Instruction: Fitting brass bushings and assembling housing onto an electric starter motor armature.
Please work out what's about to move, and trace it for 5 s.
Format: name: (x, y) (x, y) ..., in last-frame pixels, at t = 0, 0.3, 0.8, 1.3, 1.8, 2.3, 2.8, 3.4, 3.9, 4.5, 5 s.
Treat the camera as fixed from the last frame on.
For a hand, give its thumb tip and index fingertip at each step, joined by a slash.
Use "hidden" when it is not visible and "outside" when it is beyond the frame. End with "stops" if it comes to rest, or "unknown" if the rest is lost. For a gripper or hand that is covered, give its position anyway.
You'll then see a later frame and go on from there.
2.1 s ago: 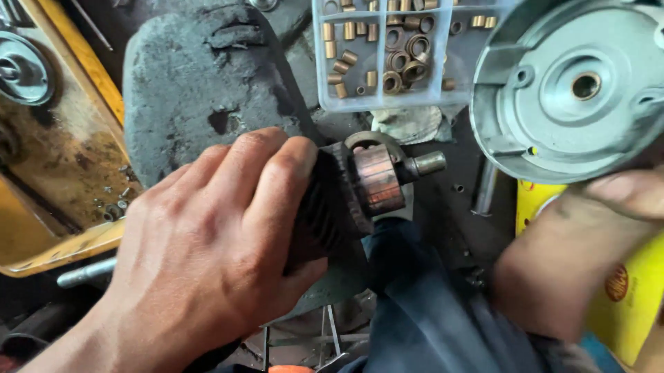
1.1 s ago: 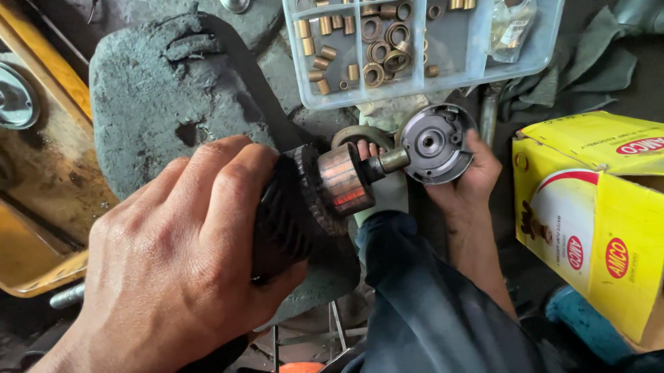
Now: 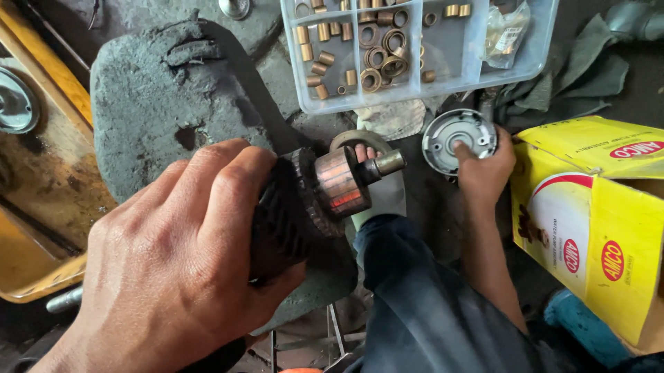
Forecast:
round metal end cover: (459, 142) (456, 144) (453, 148) (448, 144) (446, 145) (447, 141) (456, 132) stops
dull worn bronze bushing: (447, 186) (447, 186) (447, 186) (447, 186) (447, 186) (447, 186) (447, 186) (425, 195) (405, 160) (383, 173) (386, 170)
right hand: (458, 145)/(483, 126) (453, 145)/(470, 125) (451, 144)/(471, 126) (445, 143)/(468, 126) (444, 142)/(462, 125) (445, 139)/(463, 124) (492, 154)/(491, 154) (416, 196)/(418, 186) (399, 157)/(403, 145) (387, 175)/(404, 153) (383, 186)/(407, 115)

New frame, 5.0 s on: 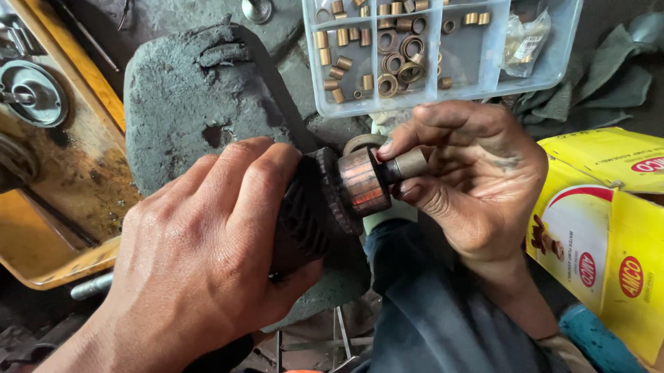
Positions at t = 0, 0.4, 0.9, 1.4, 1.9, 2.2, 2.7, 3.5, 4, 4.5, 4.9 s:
dull worn bronze bushing: (412, 164) (411, 163) (410, 164) (408, 162) (411, 162) (411, 165) (411, 166) (437, 159) (423, 163) (416, 166) (411, 169)
right hand: (402, 183)/(428, 114) (406, 192)/(409, 148) (414, 174)/(440, 139) (409, 192)/(436, 161) (416, 173)/(459, 111) (412, 182)/(448, 115) (415, 177)/(458, 114) (419, 178)/(465, 126) (414, 184)/(446, 133) (410, 191)/(438, 134) (404, 190)/(436, 126)

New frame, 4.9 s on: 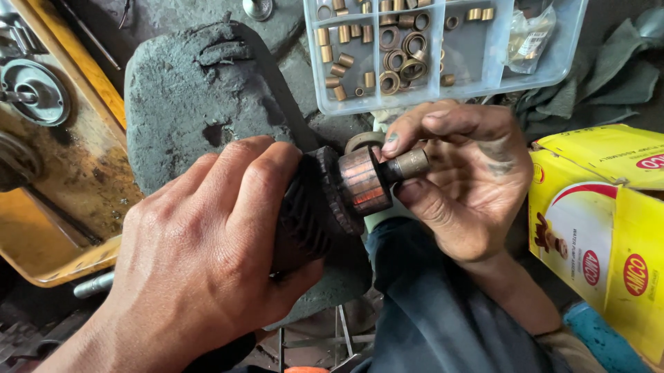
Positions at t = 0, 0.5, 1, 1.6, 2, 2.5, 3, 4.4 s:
dull worn bronze bushing: (412, 164) (416, 161) (433, 161) (424, 155) (431, 154) (409, 156) (404, 159) (404, 168)
left hand: (313, 263)/(284, 148) (314, 263)/(286, 148) (314, 262)/(285, 147) (311, 262)/(281, 147) (311, 262)/(279, 146) (308, 260)/(274, 145) (308, 260)/(275, 146) (300, 272)/(260, 132)
right hand: (405, 186)/(438, 120) (406, 180)/(454, 110) (428, 179)/(457, 150) (431, 168)/(445, 145) (428, 175)/(450, 166) (411, 182)/(433, 160) (411, 174)/(452, 125) (551, 328)/(441, 304)

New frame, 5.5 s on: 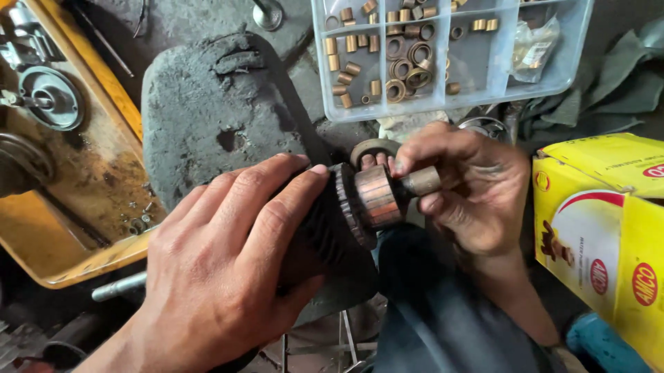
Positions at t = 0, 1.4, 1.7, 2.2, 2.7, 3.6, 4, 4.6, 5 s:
round metal end cover: (480, 133) (480, 133) (480, 133) (480, 133) (480, 133) (480, 133) (480, 133) (473, 150) (471, 149)
dull worn bronze bushing: (422, 181) (427, 181) (427, 180) (423, 179) (489, 155) (469, 155) (468, 155) hidden hidden
right hand: (440, 204)/(422, 156) (419, 198)/(422, 178) (425, 197)/(418, 170) (420, 194)/(419, 172) (503, 149)/(508, 137) (470, 157)/(476, 144) (471, 158)/(476, 146) (497, 166)/(510, 155) (489, 167)/(492, 159)

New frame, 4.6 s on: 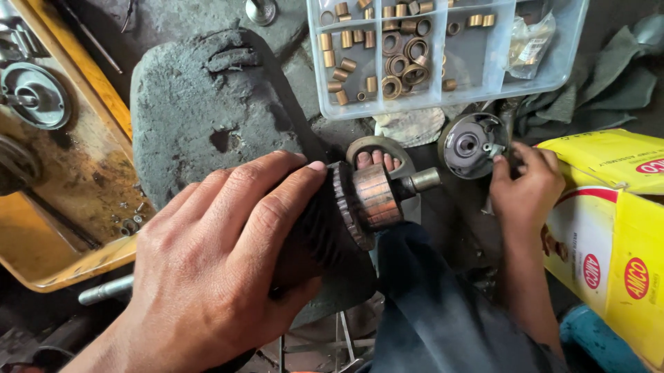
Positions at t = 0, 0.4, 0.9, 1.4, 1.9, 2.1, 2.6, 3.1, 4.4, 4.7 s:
starter motor armature: (296, 222) (299, 220) (303, 220) (307, 219) (313, 214) (316, 212) (321, 209) (329, 230) (315, 226) (317, 225)
round metal end cover: (473, 145) (470, 142) (457, 135) (452, 140) stops
dull worn bronze bushing: hidden hidden hidden hidden (464, 147) (460, 141) (459, 138) hidden hidden (433, 158)
left hand: (308, 287)/(319, 164) (312, 280)/(321, 164) (315, 279)/(324, 164) (316, 277)/(328, 163) (326, 269)/(336, 158) (328, 271)/(337, 156) (333, 266)/(343, 151) (343, 257)/(332, 161) (327, 261)/(322, 162) (326, 263)/(328, 160)
right hand: (497, 159)/(511, 148) (489, 160)/(492, 151) (464, 163)/(475, 161) (456, 176)/(472, 176) (462, 156)/(475, 148) (458, 149)/(470, 137) (455, 147)/(467, 135) (451, 156)/(483, 130) (444, 159)/(448, 147) (429, 162)/(433, 148)

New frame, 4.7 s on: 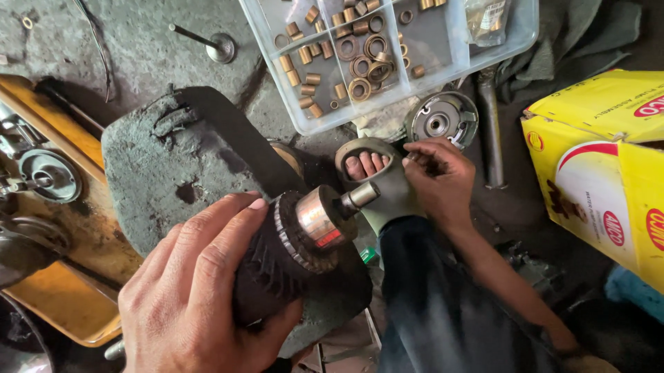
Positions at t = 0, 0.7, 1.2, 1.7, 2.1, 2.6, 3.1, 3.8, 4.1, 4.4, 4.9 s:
starter motor armature: (265, 264) (255, 259) (249, 261) (243, 260) (240, 258) (241, 257) (239, 255) (237, 256) (243, 251) stops
dull worn bronze bushing: (411, 156) (422, 106) (386, 12) (394, 5) hidden hidden hidden hidden hidden hidden hidden
shiny brass bushing: hidden hidden hidden hidden hidden hidden hidden hidden (389, 48) (400, 155) (371, 188)
left hand: (289, 294)/(254, 205) (287, 307)/(255, 204) (279, 312)/(251, 204) (271, 319)/(248, 205) (270, 317)/(247, 205) (272, 314)/(244, 200) (267, 308)/(238, 198) (268, 313)/(235, 200) (271, 305)/(243, 195) stops
right hand: (409, 161)/(408, 146) (422, 114)/(422, 99) (386, 20)/(389, 4) (399, 10)/(395, 1) outside outside outside outside (399, 50)/(396, 39) (411, 159)/(405, 132) (374, 193)/(398, 126)

